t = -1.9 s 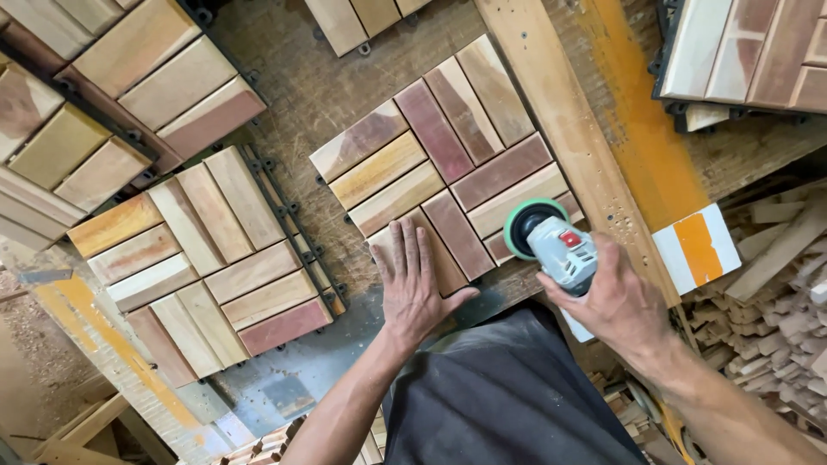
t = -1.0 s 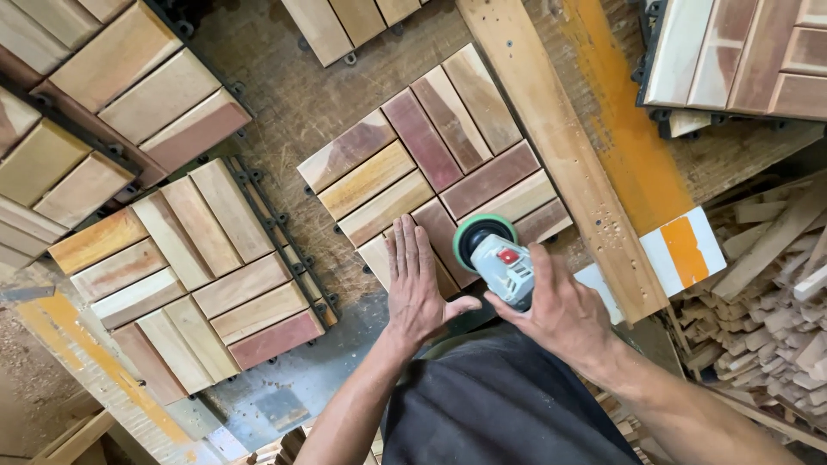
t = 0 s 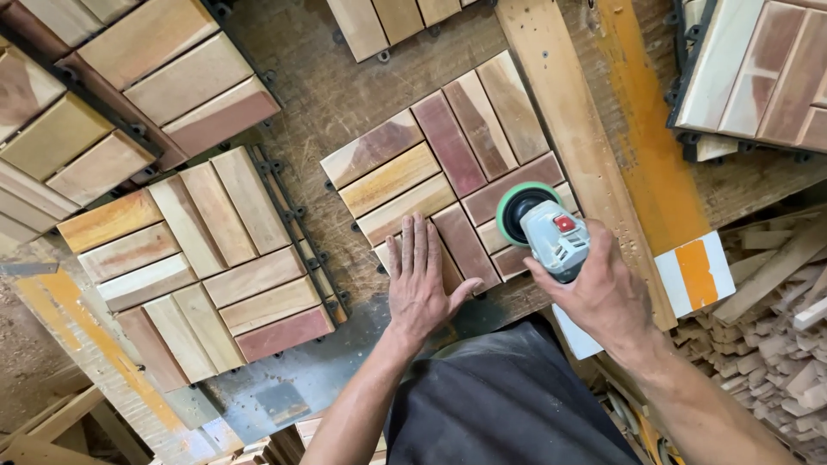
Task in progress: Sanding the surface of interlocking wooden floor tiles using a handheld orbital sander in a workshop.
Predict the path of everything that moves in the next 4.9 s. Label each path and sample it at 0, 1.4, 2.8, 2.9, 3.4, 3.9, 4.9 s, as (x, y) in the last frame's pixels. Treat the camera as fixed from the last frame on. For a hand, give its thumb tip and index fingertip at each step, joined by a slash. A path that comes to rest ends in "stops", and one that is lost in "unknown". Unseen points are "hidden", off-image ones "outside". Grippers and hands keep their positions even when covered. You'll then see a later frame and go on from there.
grey orbital sander with green pad: (549, 232) (537, 196) (487, 163) (480, 180) (567, 136) (542, 110) (513, 202)
left hand: (488, 284)/(434, 224) (482, 286)/(427, 230) (482, 266)/(415, 219) (482, 266)/(414, 219) (484, 265)/(423, 219) (481, 258)/(427, 210) (455, 247)/(398, 199)
right hand: (535, 266)/(587, 227) (522, 226)/(579, 188) (479, 199)/(524, 143) (474, 212)/(516, 158) (554, 162)/(606, 123) (523, 139)/(581, 96) (515, 249)/(536, 172)

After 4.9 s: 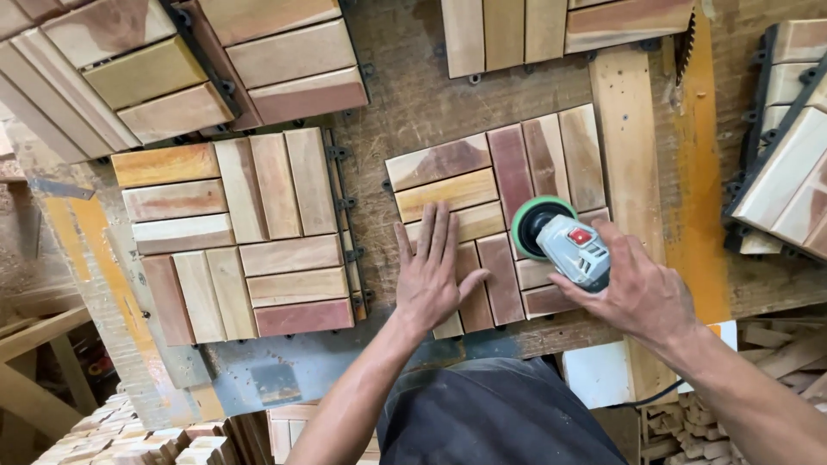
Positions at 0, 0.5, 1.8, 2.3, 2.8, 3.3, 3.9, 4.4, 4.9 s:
grey orbital sander with green pad: (566, 245) (537, 125) (612, 136) (622, 227) (596, 147) (597, 144) (554, 215) (588, 126) (582, 114)
left hand: (494, 273)/(455, 214) (495, 291)/(458, 237) (534, 248)/(491, 162) (531, 248)/(521, 165) (531, 309)/(537, 240) (532, 301)/(531, 243) (527, 292)/(526, 242) stops
right hand: (558, 291)/(596, 223) (519, 154)/(576, 104) (597, 163)/(657, 123) (608, 265)/(663, 217) (582, 181)/(640, 130) (580, 176)/(640, 131) (549, 247)/(590, 197) (573, 153)/(631, 114) (564, 142)/(624, 106)

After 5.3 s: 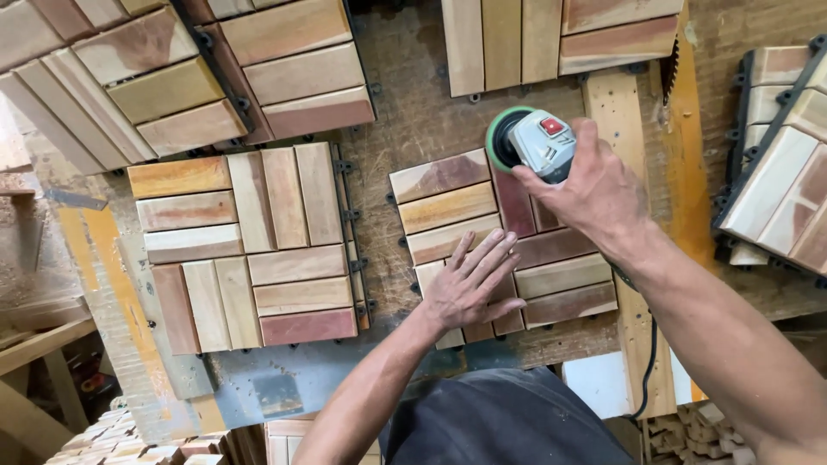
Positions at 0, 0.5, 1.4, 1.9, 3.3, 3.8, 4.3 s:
grey orbital sander with green pad: (536, 142) (604, 147) (622, 190) (579, 197) (576, 247) (616, 184) (596, 192)
left hand: (526, 298)/(524, 253) (525, 289)/(518, 244) (526, 293)/(507, 241) (526, 291)/(509, 237) (498, 207)/(505, 167) (541, 279)/(539, 202) (517, 241)/(506, 183)
right hand: (521, 175)/(574, 131) (585, 171)/(641, 143) (603, 208)/(657, 186) (564, 223)/(615, 195) (564, 287)/(610, 231) (600, 207)/(655, 176) (582, 222)/(633, 180)

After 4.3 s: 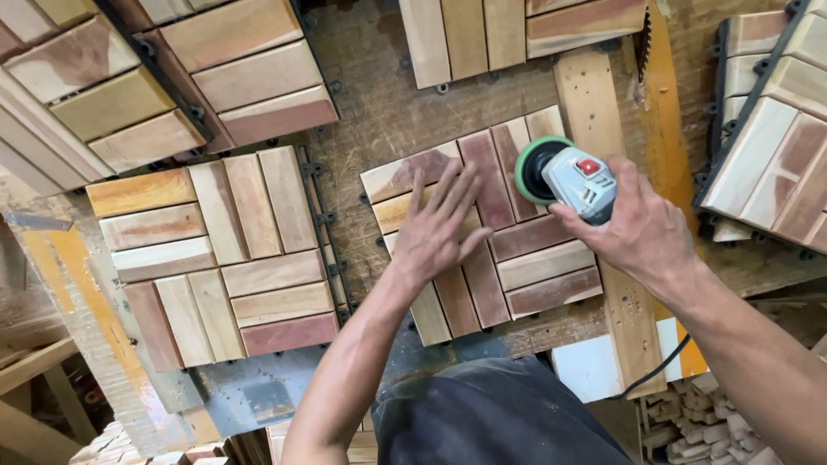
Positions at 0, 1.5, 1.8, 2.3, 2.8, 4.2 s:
grey orbital sander with green pad: (572, 180) (549, 164) (518, 191) (518, 199) (514, 149) (600, 272)
left hand: (496, 233)/(481, 174) (474, 220)/(444, 176) (445, 213)/(407, 172) (446, 215)/(410, 172) (454, 220)/(411, 169) (556, 190)/(575, 142)
right hand: (558, 212)/(610, 165) (537, 193)/(585, 147) (511, 219)/(553, 168) (514, 225)/(551, 177) (500, 181)/(547, 134) (578, 308)/(638, 270)

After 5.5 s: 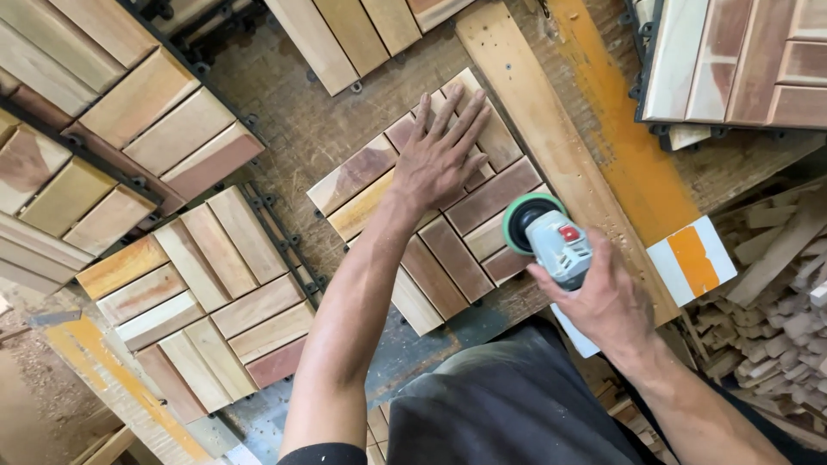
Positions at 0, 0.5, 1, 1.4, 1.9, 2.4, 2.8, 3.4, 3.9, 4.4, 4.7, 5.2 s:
grey orbital sander with green pad: (553, 242) (529, 268) (555, 262) (497, 298) (594, 238) (490, 294) (463, 233) (453, 301) (417, 283) (424, 291) (427, 332) (391, 267)
left hand: (491, 158)/(491, 109) (490, 158)/(491, 108) (490, 159)/(491, 108) (490, 159)/(491, 109) (487, 164)/(488, 116) (443, 187)/(435, 141) (412, 267)/(378, 234) (438, 333)/(378, 292) (430, 354)/(365, 291) (364, 342)/(332, 267) (341, 238)/(323, 202) (285, 221)/(308, 182)
right hand: (538, 272)/(585, 232) (520, 307)/(557, 252) (540, 301)/(589, 249) (488, 338)/(523, 279) (573, 271)/(630, 231) (492, 330)/(512, 269) (463, 264)/(487, 202) (465, 336)/(466, 271) (429, 317)/(426, 249) (434, 327)/(432, 259) (441, 364)/(429, 303) (402, 302)/(403, 235)

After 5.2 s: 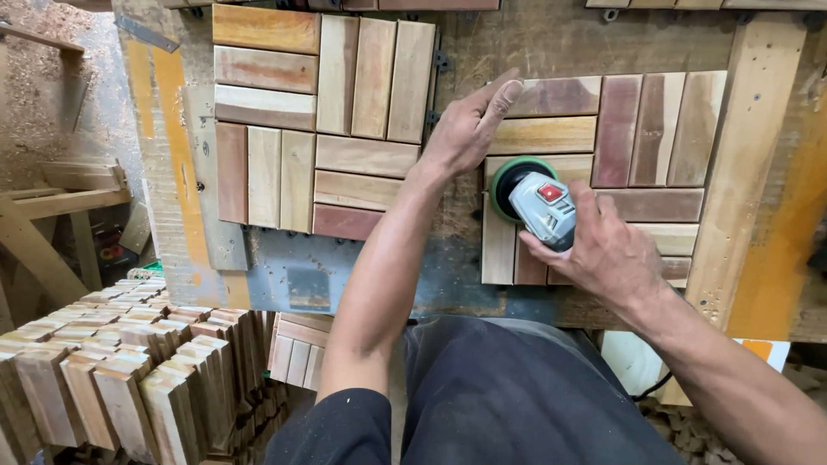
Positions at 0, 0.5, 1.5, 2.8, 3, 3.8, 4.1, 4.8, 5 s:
grey orbital sander with green pad: (539, 204) (530, 225) (652, 136) (577, 93) (544, 87) (663, 63) (718, 66) (609, 63) (560, 62)
left hand: (513, 89)/(520, 73) (510, 84)/(519, 70) (527, 309)/(505, 216) (513, 272)/(502, 190) stops
right hand: (523, 242)/(577, 183) (520, 267)/(561, 205) (622, 164)/(704, 128) (558, 124)/(626, 88) (521, 120)/(586, 76) (631, 94)/(714, 55) (685, 93)/(772, 69) (583, 91)/(656, 53) (533, 92)/(600, 54)

